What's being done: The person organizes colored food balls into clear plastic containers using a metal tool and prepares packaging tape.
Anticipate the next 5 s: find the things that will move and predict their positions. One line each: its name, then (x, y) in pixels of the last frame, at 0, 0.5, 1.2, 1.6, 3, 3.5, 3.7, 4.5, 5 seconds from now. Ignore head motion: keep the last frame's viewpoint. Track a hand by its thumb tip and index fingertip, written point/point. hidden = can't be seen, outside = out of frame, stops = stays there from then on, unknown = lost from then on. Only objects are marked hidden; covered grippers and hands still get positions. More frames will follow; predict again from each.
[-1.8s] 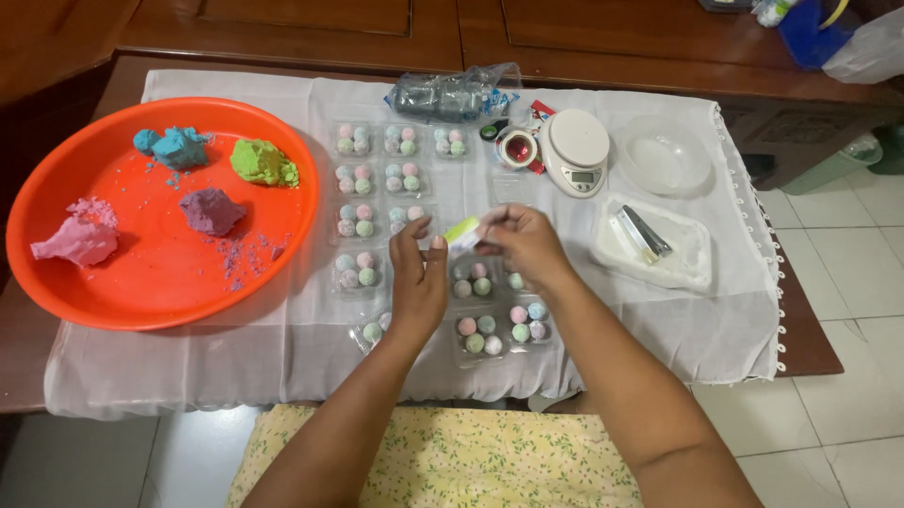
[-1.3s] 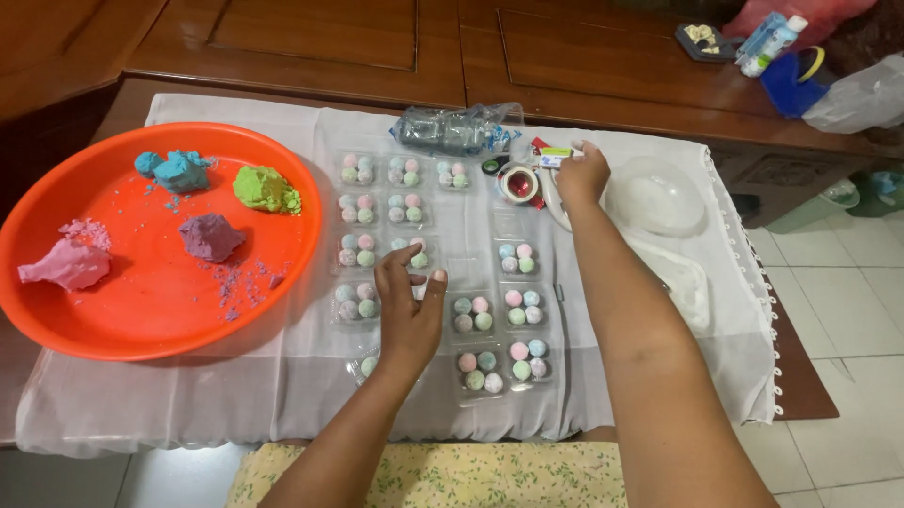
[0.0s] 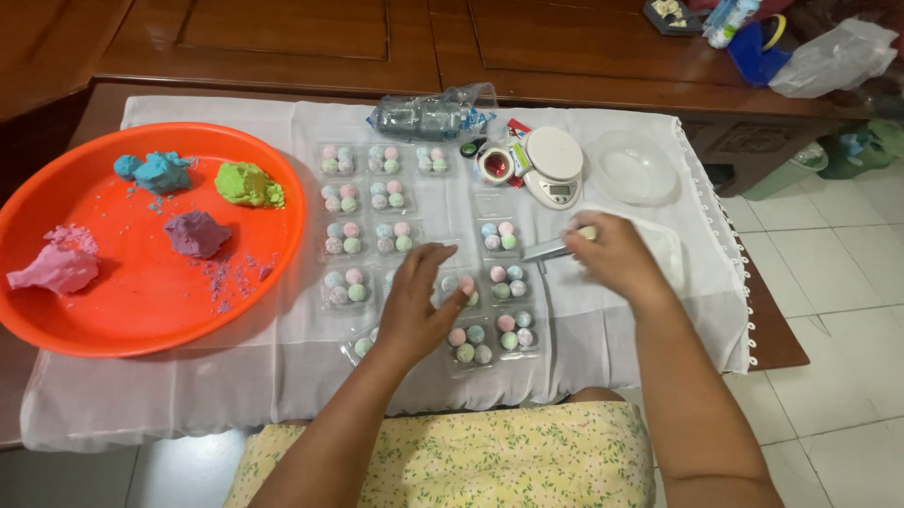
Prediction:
metal stapler: (557, 248) (465, 260) (453, 269) (380, 273) (409, 293) (408, 292) (409, 293) (411, 294) (403, 289)
small strip of staples: (542, 267) (542, 267) (542, 267) (542, 267) hidden hidden hidden (418, 292) hidden
left hand: (448, 267)/(446, 262) (456, 278)/(458, 285) (442, 268)/(440, 267) (351, 237)/(379, 242) (371, 248)/(408, 264) (371, 249)/(408, 265) (373, 249)/(407, 266) (371, 248)/(409, 260) (359, 246)/(399, 259)
right hand: (537, 256)/(537, 244) (469, 262)/(469, 252) (474, 260)/(467, 264) (413, 320)/(412, 308) (553, 249)/(550, 234) (551, 248)/(548, 246) (550, 247)/(548, 248) (423, 310)/(419, 298) (426, 321)/(424, 318)

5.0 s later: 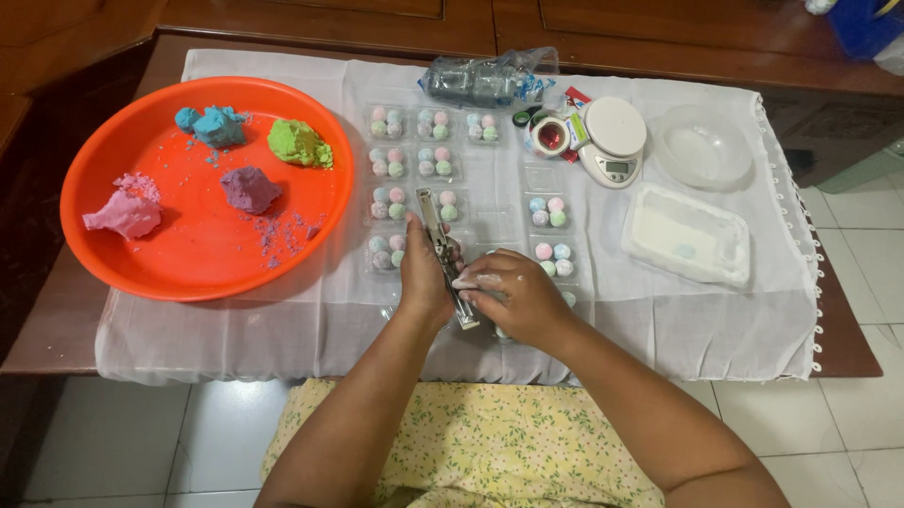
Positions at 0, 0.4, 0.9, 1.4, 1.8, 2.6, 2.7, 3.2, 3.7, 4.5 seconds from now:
metal stapler: (446, 260) (445, 254) (444, 245) (494, 276) (544, 228) (580, 181) (579, 185) (550, 210) (553, 224) (644, 193)
clear container of four pastel balls: (412, 313) (412, 313) (412, 313) (418, 317) (421, 319) (504, 247) (513, 240) (499, 248) (517, 266) (481, 173)
left hand: (403, 214)/(442, 230) (399, 217)/(444, 222) (409, 227)/(446, 235) (501, 259)/(507, 243) (419, 315)/(381, 289) (505, 258)/(477, 218) (513, 256)/(488, 215) (505, 261)/(490, 217) (526, 279)/(519, 240) (480, 157)/(458, 157)
right hand: (466, 295)/(465, 291) (468, 285)/(470, 280) (463, 283)/(480, 252) (536, 217)/(475, 256) (542, 223)/(537, 218) (595, 169)/(631, 138) (593, 174)/(626, 146) (569, 197)/(582, 177) (575, 189)/(567, 189) (692, 173)/(691, 168)

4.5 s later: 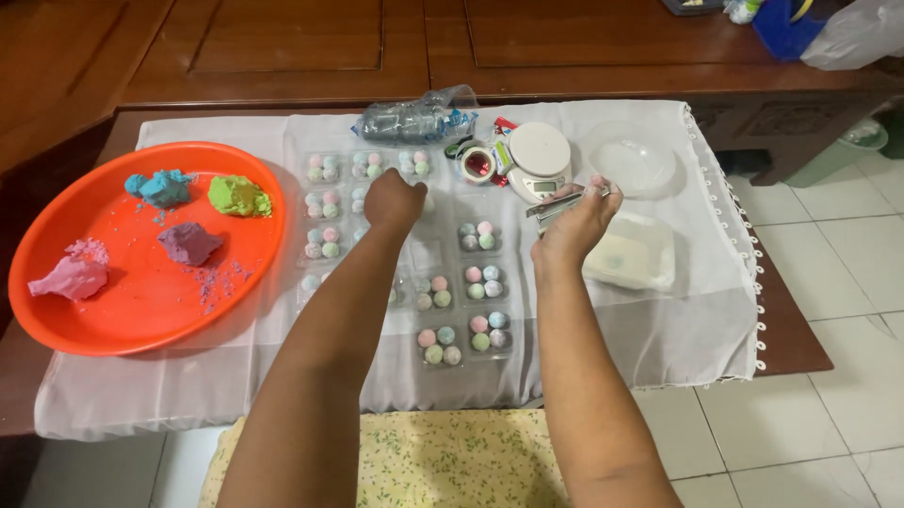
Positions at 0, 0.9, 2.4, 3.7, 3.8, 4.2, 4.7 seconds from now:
metal stapler: (565, 205) (570, 200) (541, 216) (476, 228) (470, 232) (466, 237) (486, 226)
clear container of four pastel balls: (434, 294) (434, 294) (429, 296) (408, 281) stops
left hand: (420, 188)/(401, 189) (423, 217)/(422, 194) (432, 292)/(420, 273) (444, 292)/(421, 242) (445, 292)/(422, 246) (444, 290)/(432, 250) (442, 295)/(420, 256)
right hand: (603, 181)/(603, 176) (612, 174)/(612, 174) (560, 191)/(555, 193) (492, 200)/(505, 186) (489, 204)/(497, 192) (488, 208)/(489, 204) (520, 194)/(514, 194)

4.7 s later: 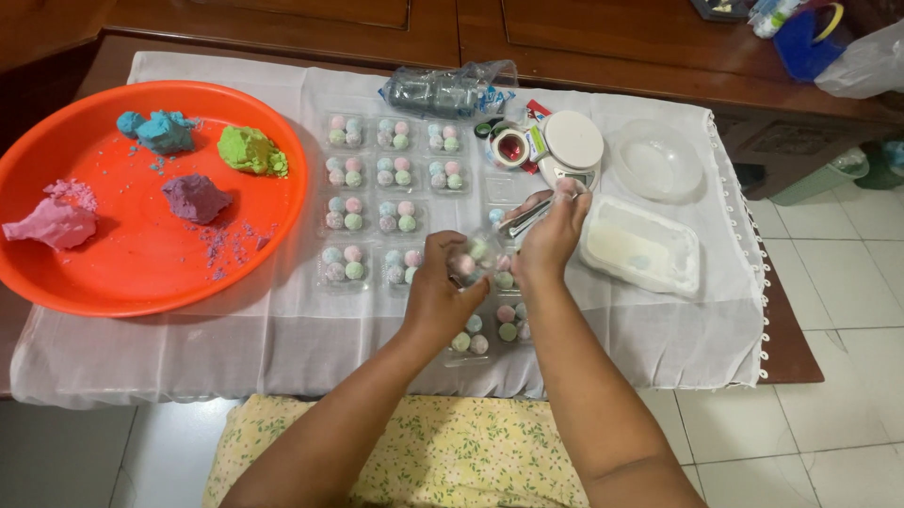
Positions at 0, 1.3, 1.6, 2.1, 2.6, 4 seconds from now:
metal stapler: (531, 213) (558, 211) (535, 219) (530, 230) (531, 222) (592, 202)
clear container of four pastel balls: (473, 258) (466, 246) (473, 260) (484, 273) (489, 260) (451, 218)
left hand: (483, 280)/(463, 236) (471, 259)/(456, 243) (494, 271)/(472, 224) (497, 274)/(498, 237) (494, 275)/(478, 221) (421, 273)/(420, 246)
right hand: (574, 184)/(565, 183) (602, 189)/(599, 187) (580, 193)/(575, 189) (581, 196)/(571, 196) (588, 185)/(571, 189) (643, 183)/(635, 179)

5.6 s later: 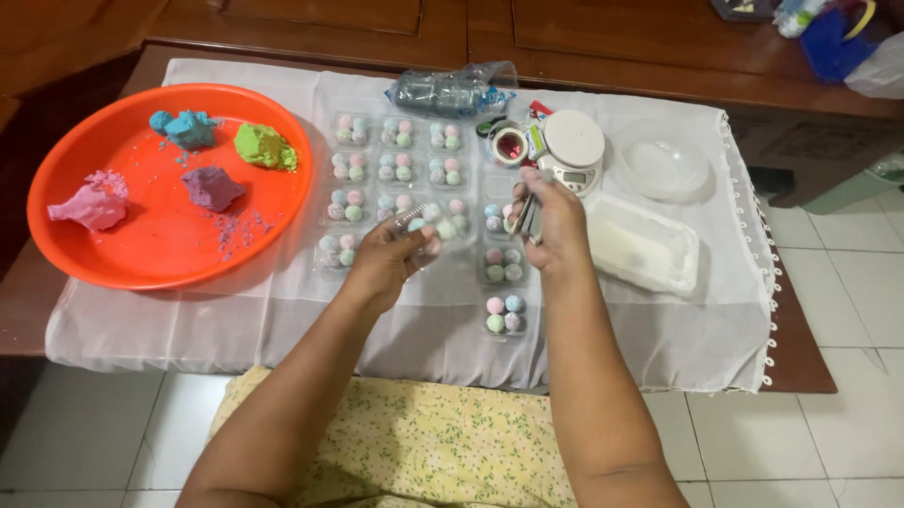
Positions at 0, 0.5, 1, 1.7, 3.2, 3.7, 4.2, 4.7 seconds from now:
metal stapler: (530, 214) (489, 239) (519, 214) (507, 223) (545, 213) (509, 223) (512, 225) (512, 217)
clear container of four pastel balls: (435, 230) (426, 236) (444, 257) (465, 273) (450, 250) (468, 262) (471, 260) (475, 258)
left hand: (431, 232)/(422, 215) (438, 242)/(420, 201) (460, 269)/(440, 217) (476, 276)/(476, 240) (454, 261)/(442, 246) (473, 273)/(469, 233) (476, 269)/(470, 228) (482, 275)/(470, 230)
right hand: (534, 171)/(528, 178) (466, 220)/(472, 220) (541, 184)/(550, 183) (541, 185)/(532, 184) (584, 182)/(587, 182) (540, 191)/(544, 187) (552, 194)/(554, 188) (553, 179)/(536, 181)

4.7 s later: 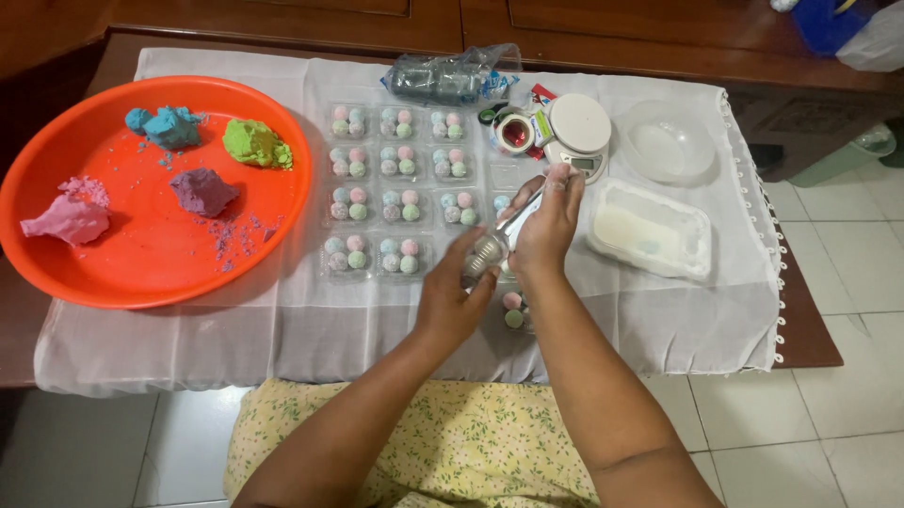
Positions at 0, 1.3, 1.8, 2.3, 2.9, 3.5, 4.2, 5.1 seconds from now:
metal stapler: (525, 212) (580, 185) (578, 191) (576, 195) (583, 196) (545, 188) (537, 193) (519, 206)
clear container of four pastel balls: (484, 254) (454, 257) stops
clear container of four pastel balls: (506, 207) (506, 207) (506, 207) (506, 207) (504, 210) (464, 172) (451, 254) (471, 257)
left hand: (496, 274)/(482, 227) (449, 287)/(467, 261) (458, 281)/(468, 243) (512, 168)/(488, 161) (496, 217)/(492, 194) (466, 177)/(449, 169) (472, 254)/(449, 203) (490, 261)/(491, 221)
right hand: (569, 170)/(549, 173) (630, 158)/(622, 162) (623, 166)/(614, 168) (611, 167)/(597, 173) (619, 169)/(606, 178) (535, 167)/(537, 173) (559, 160)/(566, 165) (555, 165)/(546, 164)

